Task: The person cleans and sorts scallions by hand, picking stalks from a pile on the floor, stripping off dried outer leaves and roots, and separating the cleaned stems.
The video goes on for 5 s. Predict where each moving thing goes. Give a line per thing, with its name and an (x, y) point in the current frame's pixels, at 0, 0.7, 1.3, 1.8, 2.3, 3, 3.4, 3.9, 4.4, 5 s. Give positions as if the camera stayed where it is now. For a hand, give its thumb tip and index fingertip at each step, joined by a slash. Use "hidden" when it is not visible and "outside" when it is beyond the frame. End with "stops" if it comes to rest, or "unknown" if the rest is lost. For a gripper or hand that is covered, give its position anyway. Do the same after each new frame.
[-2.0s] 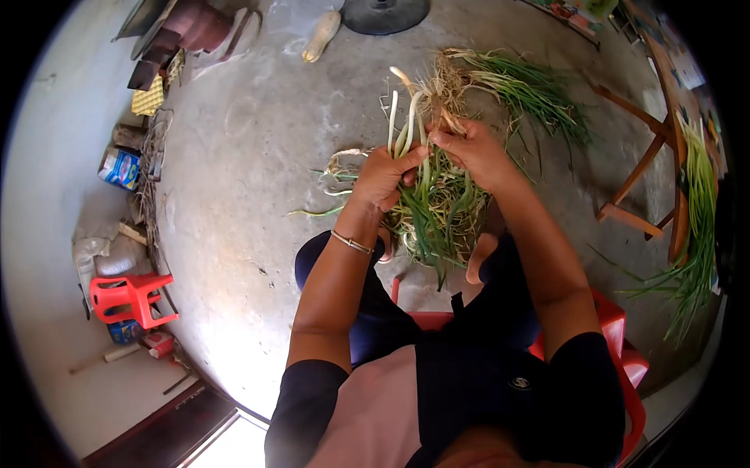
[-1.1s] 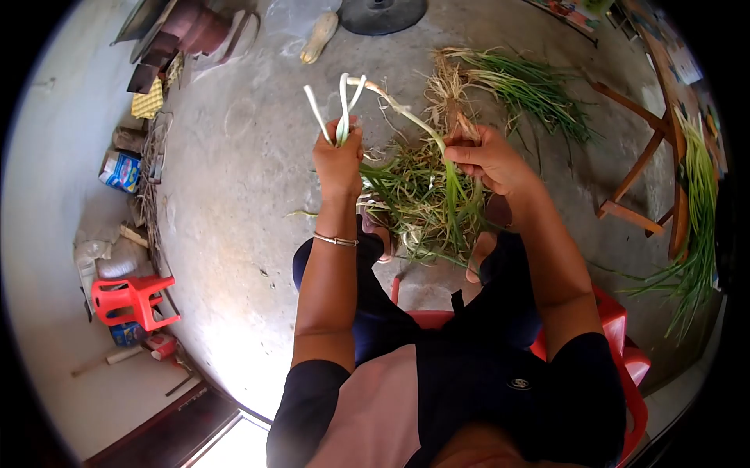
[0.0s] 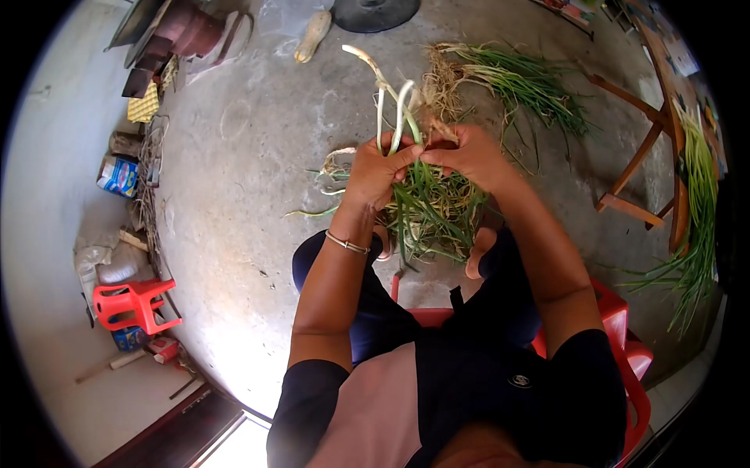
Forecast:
bunch of peeled scallions: (390, 158) (392, 161) (391, 162) (380, 163) (376, 167) (381, 169) (363, 167) stops
scallion with slim tan end: (417, 138) (426, 134) (427, 144) (424, 145) (422, 148) (416, 161) (414, 148) (413, 147) (409, 148) (410, 141)
scallion with bushy roots: (458, 145) (461, 139) (472, 126) (500, 104) (506, 120) (460, 134) (512, 130) (514, 116) (495, 121) (499, 118)
left hand: (419, 149)/(413, 145) (421, 150)/(418, 147) (418, 159)/(422, 158) (416, 162)/(410, 156) (407, 169)/(400, 162) (412, 174)/(405, 169) (397, 170)/(391, 163) (393, 168)/(387, 162) (393, 166)/(385, 157) (400, 161)/(396, 157)
right hand: (426, 153)/(427, 147) (435, 145)/(433, 141) (440, 130)/(437, 118) (480, 96)/(482, 84) (487, 108)/(486, 99) (449, 138)/(444, 129) (526, 78)/(524, 78) (493, 92)/(492, 84) (471, 108)/(469, 100) (471, 102)/(467, 86)

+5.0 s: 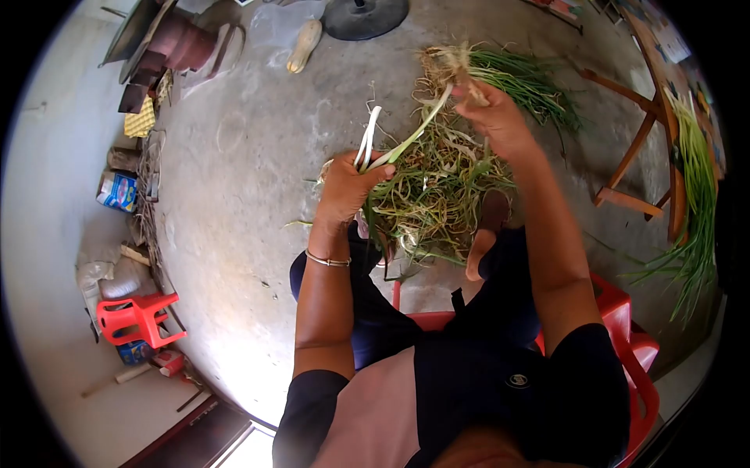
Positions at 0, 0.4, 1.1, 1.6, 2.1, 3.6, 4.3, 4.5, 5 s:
bunch of peeled scallions: (360, 173) (340, 166) (287, 170) (259, 185) (365, 165) (383, 172) (388, 171) stops
scallion with slim tan end: (402, 147) (343, 155) hidden hidden hidden hidden hidden hidden hidden
scallion with bushy roots: (490, 119) (505, 126) (457, 155) (481, 139) (464, 148) (429, 140) (421, 152) (424, 153) (409, 159)
left hand: (392, 168)/(389, 164) (347, 141)/(351, 147) (254, 149)/(263, 149) (221, 178)/(231, 173) (375, 144)/(373, 142) (409, 153)/(408, 148) (413, 162)/(411, 154) (415, 165)/(414, 157) (416, 150)/(412, 150)
right hand: (461, 105)/(456, 90) (483, 90)/(477, 85) (433, 163)/(427, 160) (460, 130)/(457, 132) (466, 89)/(446, 89) (436, 120)/(428, 117) (445, 123)/(442, 118) (459, 103)/(456, 99) (429, 126)/(428, 120)

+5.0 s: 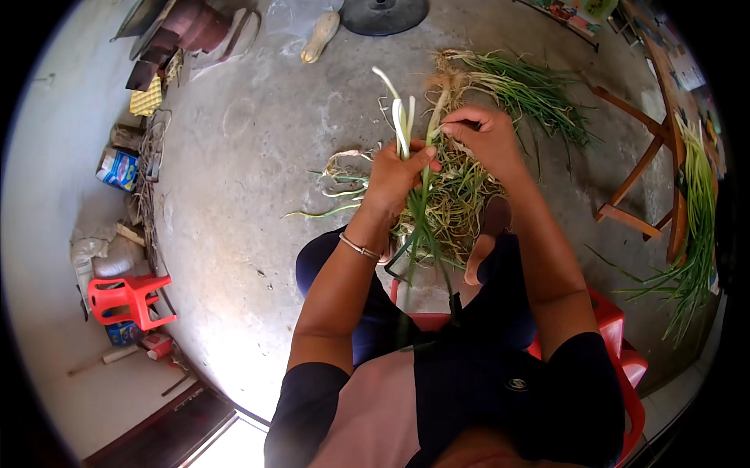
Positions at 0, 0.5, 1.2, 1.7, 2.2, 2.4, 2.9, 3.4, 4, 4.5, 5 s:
bunch of peeled scallions: (409, 170) (415, 179) (418, 172) (413, 173) (413, 174) (415, 172) (416, 177) (410, 181) (403, 178) (399, 176) (367, 146)
scallion with bushy roots: (427, 158) (435, 171) (438, 171) (422, 178) (422, 184) (426, 183) (424, 193) (413, 197) (404, 195) (402, 193) (394, 156)
left hand: (434, 149)/(430, 149) (436, 166)/(442, 170) (443, 154)/(441, 151) (428, 142)/(441, 152) (424, 144)/(441, 157) (434, 143)/(443, 152) (438, 157)/(442, 169) (435, 164)/(437, 177) (423, 165)/(424, 175) (424, 159)/(424, 174) (377, 125)/(382, 131)
right hand: (449, 127)/(448, 120) (502, 112)/(500, 99) (451, 132)/(451, 134) (471, 109)/(466, 111) (450, 133)/(435, 114) (448, 136)/(440, 135) (485, 107)/(484, 103) (501, 104)/(498, 91) (460, 144)/(448, 132) (466, 135)/(466, 127) (472, 126)/(471, 114)

